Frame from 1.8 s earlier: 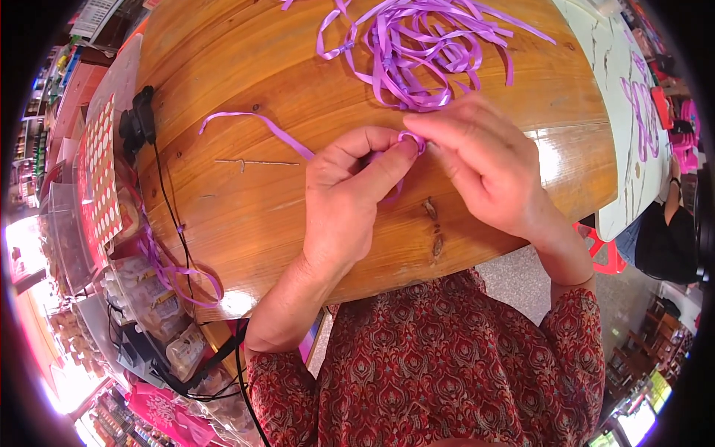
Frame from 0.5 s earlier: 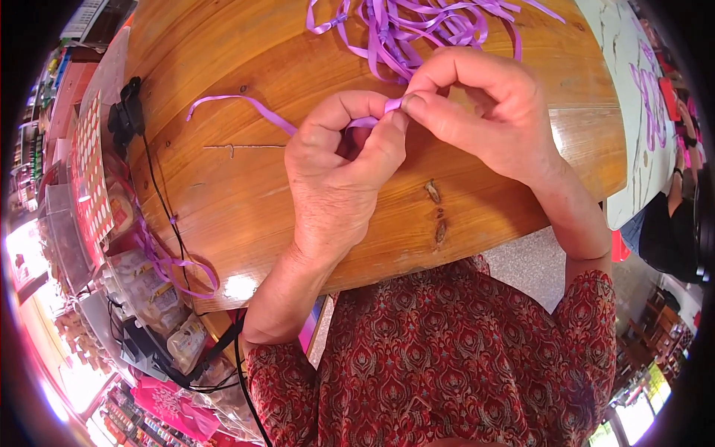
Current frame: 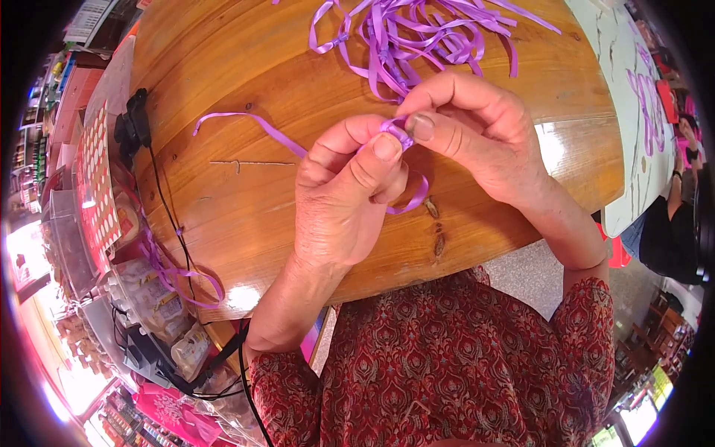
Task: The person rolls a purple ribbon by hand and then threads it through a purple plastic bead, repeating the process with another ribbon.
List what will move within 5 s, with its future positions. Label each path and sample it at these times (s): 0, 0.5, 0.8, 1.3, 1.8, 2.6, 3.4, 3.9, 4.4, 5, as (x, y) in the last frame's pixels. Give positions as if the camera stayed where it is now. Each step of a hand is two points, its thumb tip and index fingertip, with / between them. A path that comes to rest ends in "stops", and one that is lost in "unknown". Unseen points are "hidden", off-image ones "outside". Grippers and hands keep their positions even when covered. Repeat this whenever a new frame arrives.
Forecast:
purple ribbon with plastic bead ends: (409, 201) (409, 206) (409, 205) (411, 204) (411, 211) (401, 207) (403, 204) (403, 203) (391, 187) (389, 211)
left hand: (377, 144)/(388, 124) (386, 144)/(396, 136) (387, 146)/(394, 137) (390, 153)/(398, 143) (384, 141)/(395, 133) (408, 160)/(403, 140) (391, 162)/(393, 155) (401, 160)/(405, 159) (388, 155)/(389, 155) (379, 167)/(373, 158)
right hand: (417, 129)/(403, 114) (422, 155)/(412, 125) (420, 150)/(417, 124) (420, 152)/(415, 129) (419, 150)/(414, 128) (442, 142)/(444, 130) (448, 119)/(441, 108) (430, 179)/(409, 137) (445, 153)/(443, 127) (456, 149)/(442, 91)

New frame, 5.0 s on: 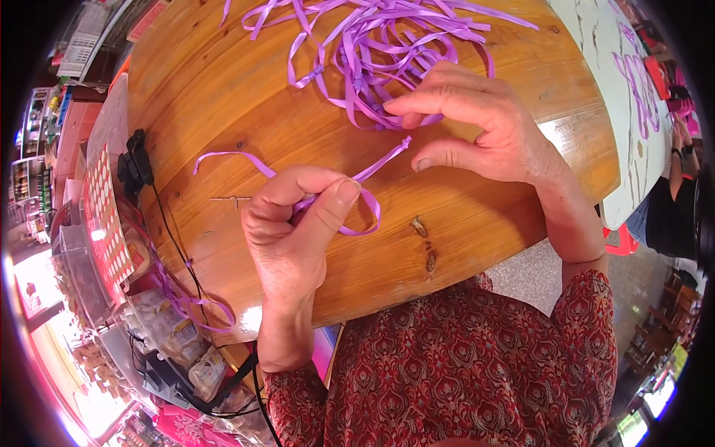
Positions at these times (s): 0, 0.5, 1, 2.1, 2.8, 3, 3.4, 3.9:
purple ribbon with plastic bead ends: (360, 229) (335, 194) (321, 224) (321, 228) (405, 159) (410, 159) (374, 122) (403, 197)
thin metal threading wire: (244, 198) (244, 198) (231, 202) hidden (240, 213) stops
left hand: (347, 190)/(339, 184) (356, 182)/(352, 171) (294, 211)/(288, 198) (326, 230)/(320, 215) (187, 267)/(183, 265) (184, 272)/(180, 269) (163, 251)/(163, 244) (241, 225)/(237, 209)
right hand: (422, 161)/(397, 109) (421, 149)/(409, 124) (373, 182)/(340, 161) (361, 213)/(354, 215) (636, 93)/(634, 83) (649, 95)/(643, 86) (636, 86)/(626, 62) (557, 56)/(551, 30)

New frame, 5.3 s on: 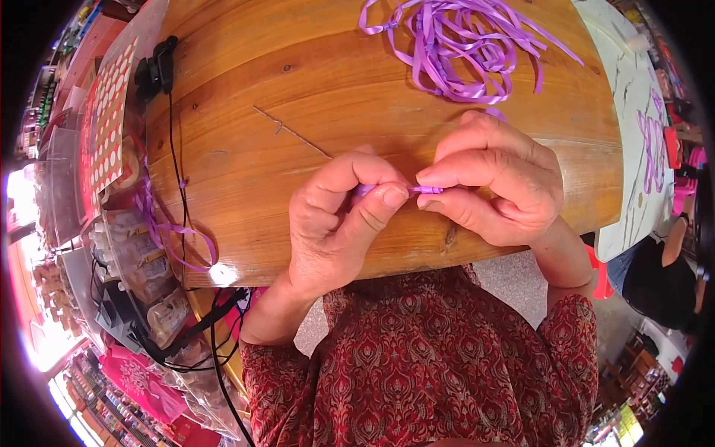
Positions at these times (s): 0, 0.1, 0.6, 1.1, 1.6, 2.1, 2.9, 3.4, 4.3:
left hand: (400, 192)/(398, 186) (397, 189)/(395, 174) (392, 176)/(391, 153) (391, 177)/(388, 156) (396, 177)/(395, 158) (403, 183)/(403, 165) (400, 187)/(398, 170) (411, 193)/(401, 177) (397, 185)/(395, 166)
right hand: (422, 200)/(430, 169) (423, 192)/(425, 160) (429, 183)/(413, 141) (435, 165)/(429, 142) (428, 171)/(425, 149) (427, 173)/(425, 158) (426, 186)/(426, 160) (428, 183)/(428, 164) (428, 171)/(419, 155)

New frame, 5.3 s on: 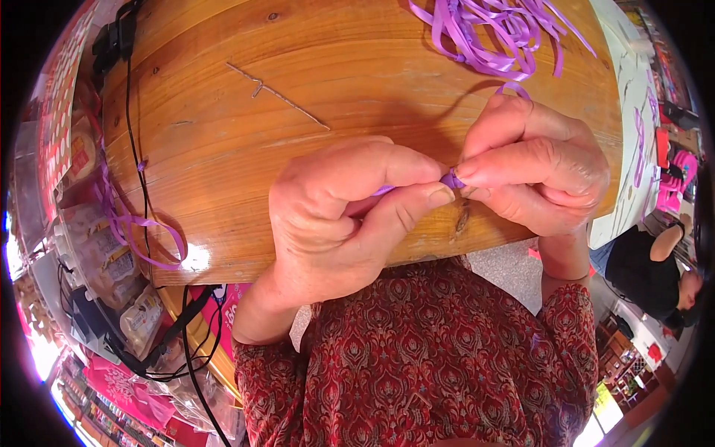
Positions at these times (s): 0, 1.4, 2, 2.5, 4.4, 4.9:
purple ribbon with plastic bead ends: (451, 180) (453, 162) (454, 167) (444, 177) (457, 185) (458, 177)
left hand: (435, 191)/(439, 179) (439, 186)/(431, 148) (431, 171)/(433, 142) (428, 172)/(428, 150) (431, 192)/(440, 175) (433, 203)/(437, 188)
right hand: (467, 190)/(474, 172) (460, 166)/(469, 139) (464, 157)/(463, 137) (455, 168)/(463, 145) (465, 201)/(472, 163) (471, 211)/(480, 192)

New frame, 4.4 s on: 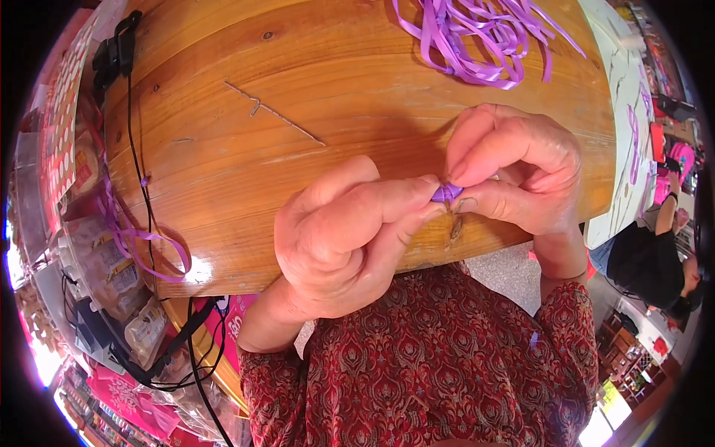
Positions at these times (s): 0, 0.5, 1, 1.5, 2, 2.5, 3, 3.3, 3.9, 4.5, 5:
purple ribbon with plastic bead ends: (447, 194) (448, 187) (409, 188) (446, 211) (447, 208) (447, 204) (446, 206) (454, 207) (436, 208) (436, 237) (443, 231)
left hand: (423, 201)/(430, 186) (425, 212)/(428, 198) (437, 198)/(436, 175) (429, 194)/(426, 170) (424, 192)/(426, 171) (430, 185)/(428, 163) (424, 188)/(426, 169) (430, 194)/(429, 171) (432, 196)/(435, 189) (419, 193)/(423, 212) (404, 181)/(410, 161)
right hand: (455, 210)/(461, 173) (462, 219)/(468, 200) (457, 193)/(466, 171) (455, 192)/(459, 165) (456, 180)/(459, 156) (457, 169)/(458, 146) (455, 186)/(456, 165) (464, 179)/(471, 159) (440, 224)/(431, 166) (432, 222)/(440, 184) (443, 184)/(428, 138)

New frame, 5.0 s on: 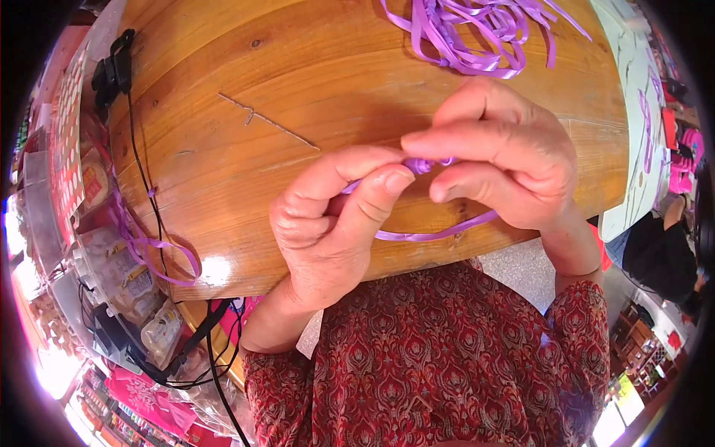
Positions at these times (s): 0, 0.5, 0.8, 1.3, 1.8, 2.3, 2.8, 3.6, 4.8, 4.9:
left hand: (394, 183)/(399, 162) (390, 178)/(390, 148) (394, 176)/(389, 144) (395, 173)/(391, 143) (393, 176)/(388, 145) (401, 178)/(398, 152) (420, 191)/(411, 172) (418, 208)/(408, 181) (421, 205)/(419, 182) (419, 203)/(418, 179)
right hand: (436, 185)/(415, 138) (454, 167)/(456, 130) (448, 161)/(450, 135) (442, 167)/(438, 144) (449, 161)/(447, 138) (444, 173)/(440, 154) (451, 183)/(446, 165) (448, 203)/(447, 182) (457, 209)/(452, 179) (457, 212)/(450, 178)

